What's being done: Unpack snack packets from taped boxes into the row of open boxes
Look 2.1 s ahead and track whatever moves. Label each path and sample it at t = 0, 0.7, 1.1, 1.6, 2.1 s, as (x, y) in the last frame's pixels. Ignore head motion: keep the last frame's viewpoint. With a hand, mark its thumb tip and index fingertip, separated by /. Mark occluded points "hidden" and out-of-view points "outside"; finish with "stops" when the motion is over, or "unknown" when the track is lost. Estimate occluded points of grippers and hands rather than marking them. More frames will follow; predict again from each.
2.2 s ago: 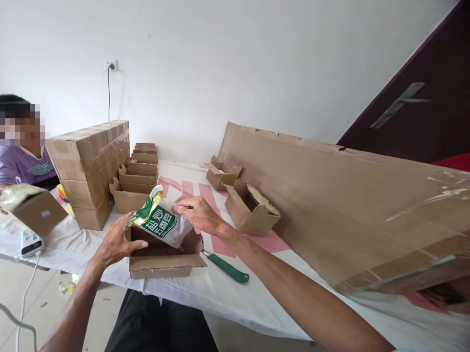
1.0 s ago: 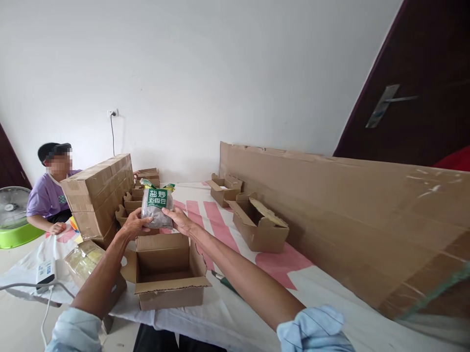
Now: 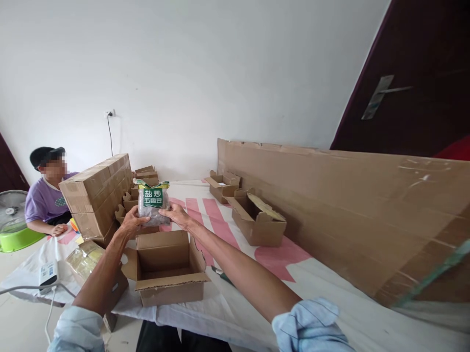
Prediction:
green and yellow snack packet: (153, 203) (126, 184) (137, 213) (149, 234) (149, 228)
open brown cardboard box: (168, 270) (168, 270) (168, 270) (175, 273) (177, 264)
left hand: (152, 219)/(146, 209) (126, 198)/(121, 189) (128, 220)/(126, 211) (139, 235)/(141, 230) (143, 233)/(142, 227)
right hand: (157, 211)/(159, 207) (174, 246)/(175, 243) (182, 246)/(187, 250) (180, 244)/(183, 252) (187, 237)/(184, 232)

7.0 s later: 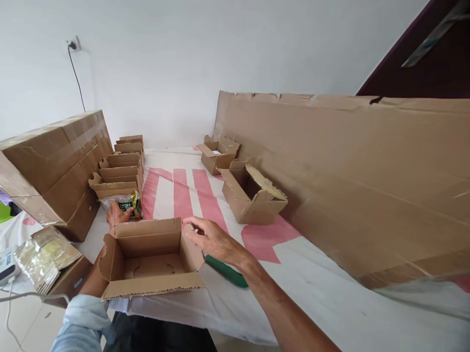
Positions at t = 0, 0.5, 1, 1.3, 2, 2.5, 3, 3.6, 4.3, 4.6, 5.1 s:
green and yellow snack packet: (125, 205) (127, 192) (128, 191) (141, 195) stops
open brown cardboard box: (152, 260) (153, 256) (149, 257) (149, 260) (123, 225) (116, 196) (114, 197) (112, 198) (113, 202) (110, 205) (110, 205)
cardboard box with yellowish tape: (53, 267) (53, 267) (53, 267) (53, 267) (53, 267) (53, 267) (53, 267) (53, 267) (53, 267) (53, 267) (56, 283)
left hand: (131, 208)/(119, 204) (130, 192)/(123, 191) (128, 190)/(128, 188) (143, 214)/(142, 202) (125, 252)/(130, 238) (118, 207)/(120, 201) (116, 211)/(119, 203) (113, 213)/(116, 204) (98, 213)/(99, 202) (39, 223)/(38, 225) (45, 248)/(43, 242)
right hand: (186, 232)/(179, 229) (187, 229)/(182, 230) (181, 225)/(177, 225) (184, 231)/(180, 235) (213, 252)/(211, 246) (219, 268)/(219, 264) (220, 267)/(219, 264) (219, 267)/(218, 263) (221, 273)/(221, 268) stops

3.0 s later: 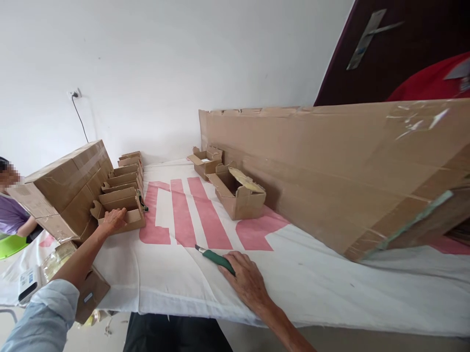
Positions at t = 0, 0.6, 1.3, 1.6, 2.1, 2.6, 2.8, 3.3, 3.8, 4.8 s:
cardboard box with yellowish tape: (81, 284) (81, 284) (81, 284) (81, 284) (78, 289) (129, 281) (134, 282) (144, 277) (152, 269) (155, 270)
green utility knife: (217, 259) (217, 259) (217, 259) (217, 259) (217, 259) (212, 267) (210, 263) (164, 260) (171, 248) (116, 261)
left hand: (124, 224)/(126, 217) (121, 226)/(123, 218) (108, 225)/(108, 216) (62, 237)/(60, 240) (66, 260)/(63, 257) (108, 264)/(105, 258) (105, 268)/(109, 263) (108, 277)/(112, 269) (120, 270)/(121, 262) (129, 280)/(131, 260)
right hand: (222, 264)/(221, 262) (221, 264)/(221, 261) (224, 270)/(225, 266) (225, 272)/(226, 267) (224, 271)/(226, 267) (223, 270)/(225, 267) (224, 267)/(227, 266) (179, 266)/(180, 266) (184, 254)/(185, 255) (143, 252)/(144, 259)

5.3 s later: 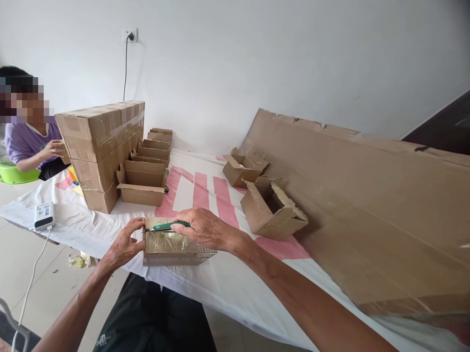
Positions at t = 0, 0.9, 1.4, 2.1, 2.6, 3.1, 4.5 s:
green utility knife: (168, 227) (239, 227) (226, 257) hidden hidden (249, 269) (249, 269)
left hand: (147, 242)/(152, 226) (146, 238)/(153, 225) (156, 253)/(151, 211) (159, 266)/(155, 215) (145, 259)/(147, 212) (156, 236)/(154, 218) (146, 236)/(152, 227)
right hand: (174, 225)/(180, 236) (243, 232)/(237, 234) (224, 259)/(222, 258) (199, 251)/(207, 223) (186, 255)/(189, 216) (186, 241)/(187, 211) (179, 247)/(181, 243)

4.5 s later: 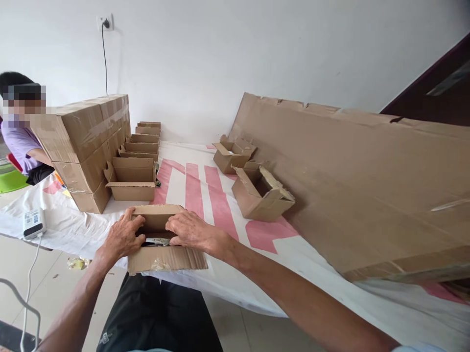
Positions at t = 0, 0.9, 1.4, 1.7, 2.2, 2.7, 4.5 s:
cardboard box with yellowish tape: (163, 240) (173, 236) stops
white Super Meal packet: (157, 241) (153, 233) (176, 210) (184, 198) (178, 180) (165, 185) (164, 179)
left hand: (138, 234)/(144, 225) (125, 220)/(125, 209) (143, 231)/(145, 218) (153, 232)/(157, 218) (167, 212)/(161, 184) (144, 198)/(145, 189) (155, 188)/(149, 184)
right hand: (172, 242)/(173, 238) (170, 228)/(176, 237) (182, 195)/(189, 202) (186, 183)/(197, 193) (177, 173)/(181, 186) (186, 187)/(184, 180) (170, 185)/(171, 177)

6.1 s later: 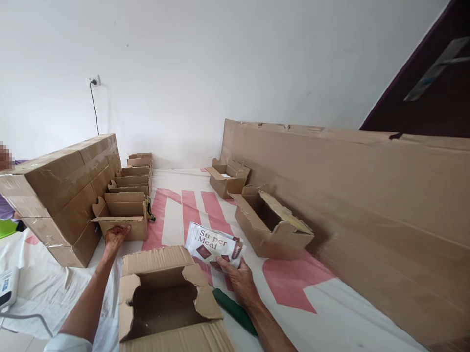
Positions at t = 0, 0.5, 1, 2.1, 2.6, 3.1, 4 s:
white Super Meal packet: (214, 244) (214, 246) (211, 244) (110, 248) (123, 234) (123, 233) (117, 242)
right hand: (217, 255)/(218, 247) (217, 254)/(219, 247) (214, 254)/(217, 246) (189, 240)/(188, 230) (206, 262)/(205, 255) (200, 267)/(198, 260) (223, 312)/(213, 293)

